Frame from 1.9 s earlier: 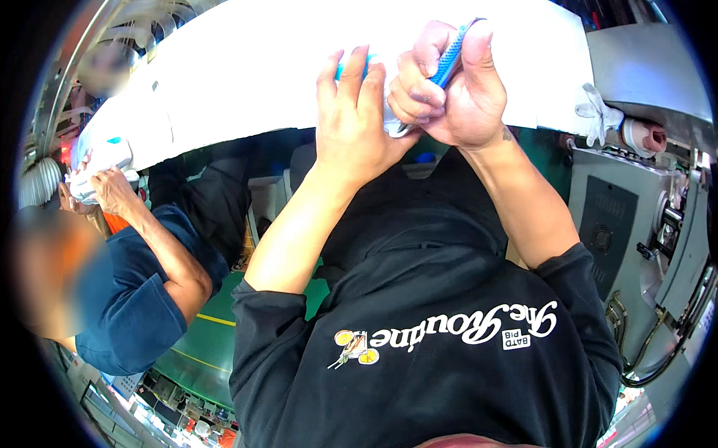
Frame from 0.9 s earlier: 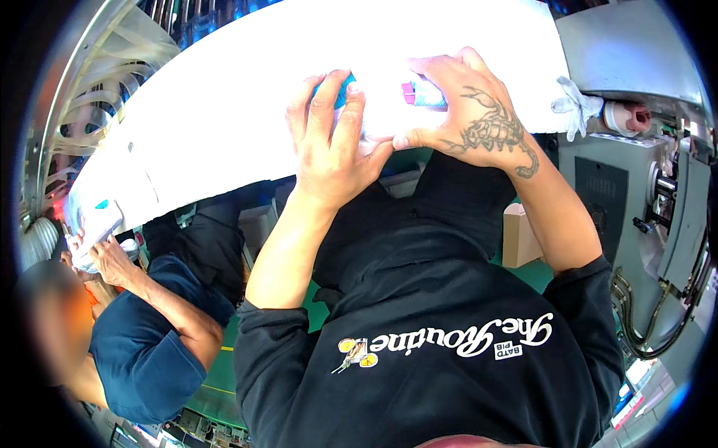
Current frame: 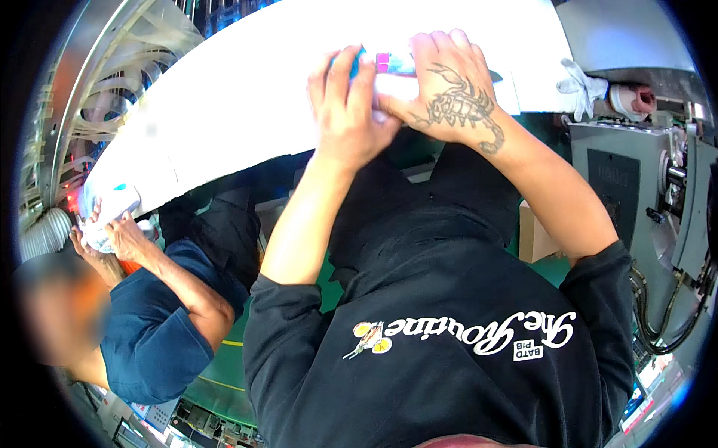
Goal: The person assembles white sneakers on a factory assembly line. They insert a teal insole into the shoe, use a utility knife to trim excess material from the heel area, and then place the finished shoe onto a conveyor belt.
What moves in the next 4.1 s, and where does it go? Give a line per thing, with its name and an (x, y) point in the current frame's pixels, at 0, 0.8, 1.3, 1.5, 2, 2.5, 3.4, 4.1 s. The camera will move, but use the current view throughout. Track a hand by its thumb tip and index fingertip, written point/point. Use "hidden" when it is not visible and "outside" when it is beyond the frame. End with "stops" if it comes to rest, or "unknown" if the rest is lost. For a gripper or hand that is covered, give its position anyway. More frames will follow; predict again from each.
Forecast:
blue utility knife: (409, 65) (437, 71) (481, 63) (454, 76) (548, 59) (589, 64) (492, 48) (443, 64)
white sneaker with teal insert: (387, 85) (391, 80) (418, 67) (416, 64) (477, 69) (452, 55) (415, 57) (413, 58)
left hand: (386, 94)/(372, 62) (397, 109)/(393, 59) (413, 119)/(426, 39) (418, 113)/(430, 37) (461, 125)/(468, 17) (416, 80)/(431, 0) (405, 89)/(412, 19) (406, 85)/(414, 23)
right hand: (383, 93)/(415, 47) (391, 95)/(429, 37) (437, 86)/(451, 20) (414, 99)/(449, 17) (518, 51)/(512, 46) (574, 44)/(552, 43) (492, 15)/(491, 46) (414, 77)/(437, 28)

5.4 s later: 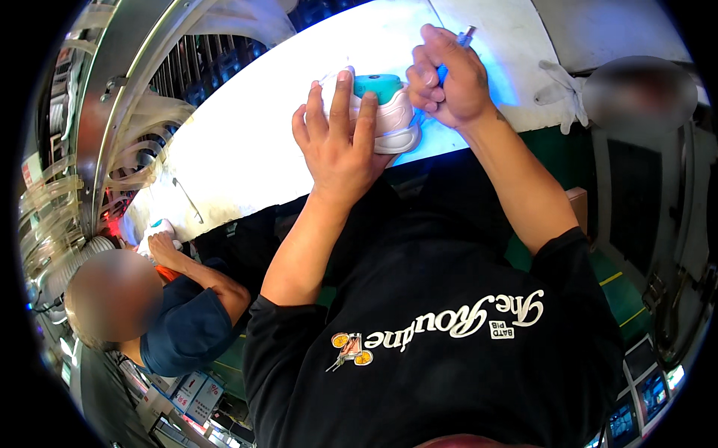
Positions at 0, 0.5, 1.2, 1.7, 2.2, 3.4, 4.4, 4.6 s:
blue utility knife: (447, 67) (453, 90) (453, 96) (445, 135) (448, 72) stops
white sneaker with teal insert: (376, 114) (377, 117) (379, 113) (376, 129) (342, 151) (364, 112) (321, 132) (304, 150)
left hand: (399, 135)/(375, 90) (397, 133)/(374, 91) (399, 129)/(375, 92) (397, 144)/(374, 114) (382, 186)/(317, 135) (340, 118)/(321, 109) (284, 169)/(304, 83) (298, 145)/(292, 112)
right hand: (431, 29)/(436, 64) (458, 46)/(461, 73) (465, 46)/(465, 77) (455, 68)/(461, 100) (383, 137)/(377, 69) (373, 133)/(414, 72) (330, 176)/(339, 60) (316, 185)/(320, 83)

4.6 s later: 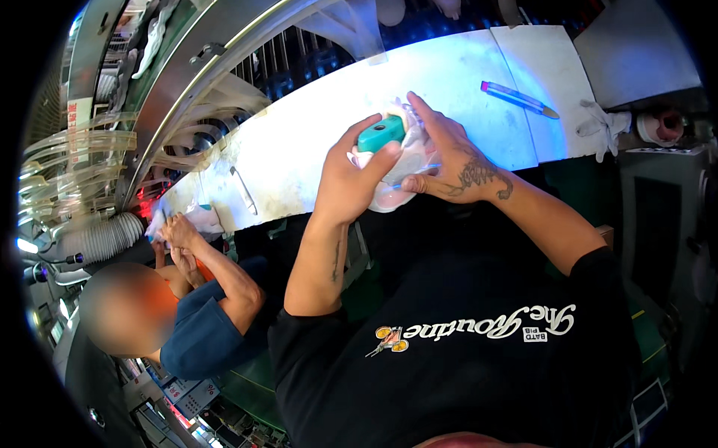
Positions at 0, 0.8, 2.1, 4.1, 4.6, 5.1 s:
white sneaker with teal insert: (393, 155) (394, 127) hidden hidden hidden hidden
white sneaker upper with teal insert: hidden hidden hidden (370, 152) (390, 175) (392, 185)
white shoe sole: hidden hidden hidden outside (453, 146) (427, 173)
left hand: (392, 147)/(384, 120) (380, 144)/(368, 127) (450, 53)/(434, 33) (337, 117)/(340, 112) (398, 130)/(393, 123) (404, 141)/(406, 135)
right hand: (400, 187)/(411, 100) (425, 198)/(434, 131) unknown

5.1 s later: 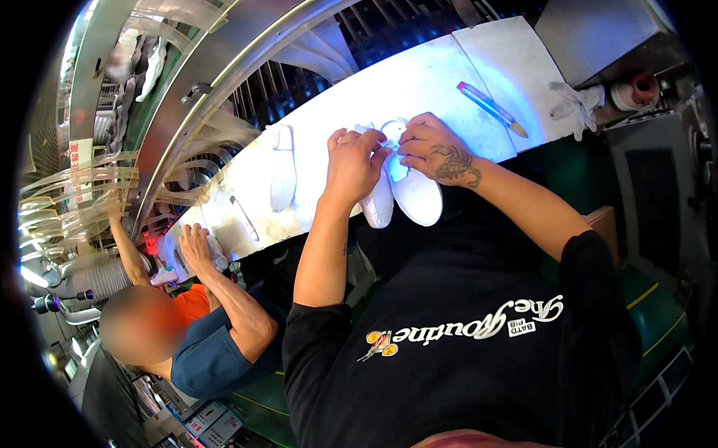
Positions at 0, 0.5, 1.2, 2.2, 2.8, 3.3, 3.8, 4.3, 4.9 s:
white sneaker upper with teal insert: (375, 190) (375, 190) (375, 190) (375, 190) (375, 190) (375, 190) (375, 190) (375, 190) (392, 200)
white shoe sole: (413, 179) (413, 179) (413, 179) (413, 179) (413, 179) (413, 179) (413, 179) (413, 179) (426, 223)
left hand: (384, 151)/(385, 145) (387, 155)/(387, 151) (386, 159)/(387, 153) (372, 137)/(366, 127) (384, 152)/(385, 145) (384, 155)/(385, 148) (384, 156)/(385, 152) (383, 169)/(373, 154) (398, 224)/(387, 197)
right hand: (406, 161)/(406, 153) (405, 158)/(407, 151) (401, 159)/(404, 153) (406, 162)/(402, 154) (398, 157)/(400, 150) (402, 154)/(403, 149) (402, 155)/(402, 151) (415, 175)/(408, 152) (432, 210)/(419, 199)

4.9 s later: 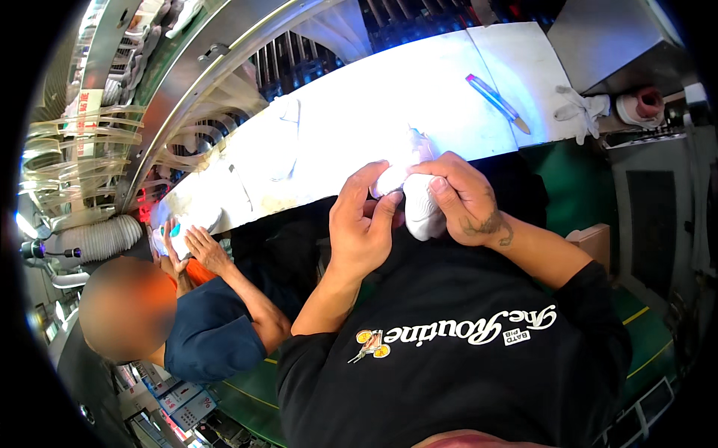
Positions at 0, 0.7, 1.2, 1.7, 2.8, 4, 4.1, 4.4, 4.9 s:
white sneaker upper with teal insert: (392, 174) (441, 185) (436, 185) (436, 177) (443, 168) (462, 163) stops
white shoe sole: (424, 190) (450, 234) (446, 236) (443, 229) (447, 202) (467, 195) (465, 191) (466, 192) (469, 196)
left hand: (395, 198)/(387, 171) (453, 237)/(433, 231) (442, 234)/(422, 231) (440, 228)/(410, 208) (454, 214)/(423, 193) (474, 204)/(443, 186) (470, 201)/(444, 186) (464, 198)/(444, 184) (463, 193)/(449, 160)
right hand: (431, 184)/(419, 173) (460, 233)/(468, 221) (451, 235)/(463, 227) (453, 222)/(466, 196) (445, 218)/(438, 176) (478, 200)/(473, 169) (478, 198)/(473, 166) (481, 194)/(473, 169) (483, 201)/(476, 175)

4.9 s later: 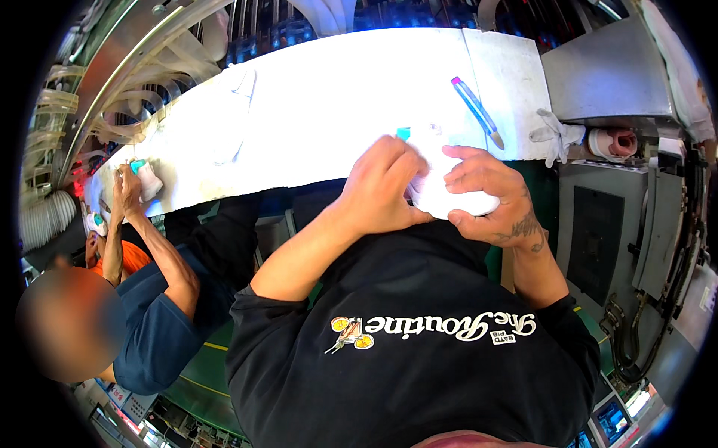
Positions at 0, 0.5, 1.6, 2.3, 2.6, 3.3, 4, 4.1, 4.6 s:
white sneaker upper with teal insert: (440, 170) (456, 179) (408, 189) (397, 189) (386, 170) (362, 166) (355, 156) (356, 153) (347, 145)
white shoe sole: (440, 208) (456, 207) (409, 229) (406, 221) (380, 207) (373, 194) (350, 186) (353, 183) (350, 166)
left hand: (430, 203)/(424, 168) (456, 207)/(460, 149) (394, 219)/(403, 186) (401, 237)/(391, 205) (361, 193)/(361, 179) (364, 205)/(343, 172) (359, 192)/(335, 146) (362, 192)/(342, 142) (349, 177)/(336, 140)
right hand: (455, 217)/(455, 191) (461, 218)/(488, 162) (396, 241)/(417, 220) (396, 236)/(413, 202) (368, 225)/(386, 197) (358, 211)/(380, 170) (360, 196)/(376, 166) (359, 196)/(374, 172) (349, 181)/(366, 151)

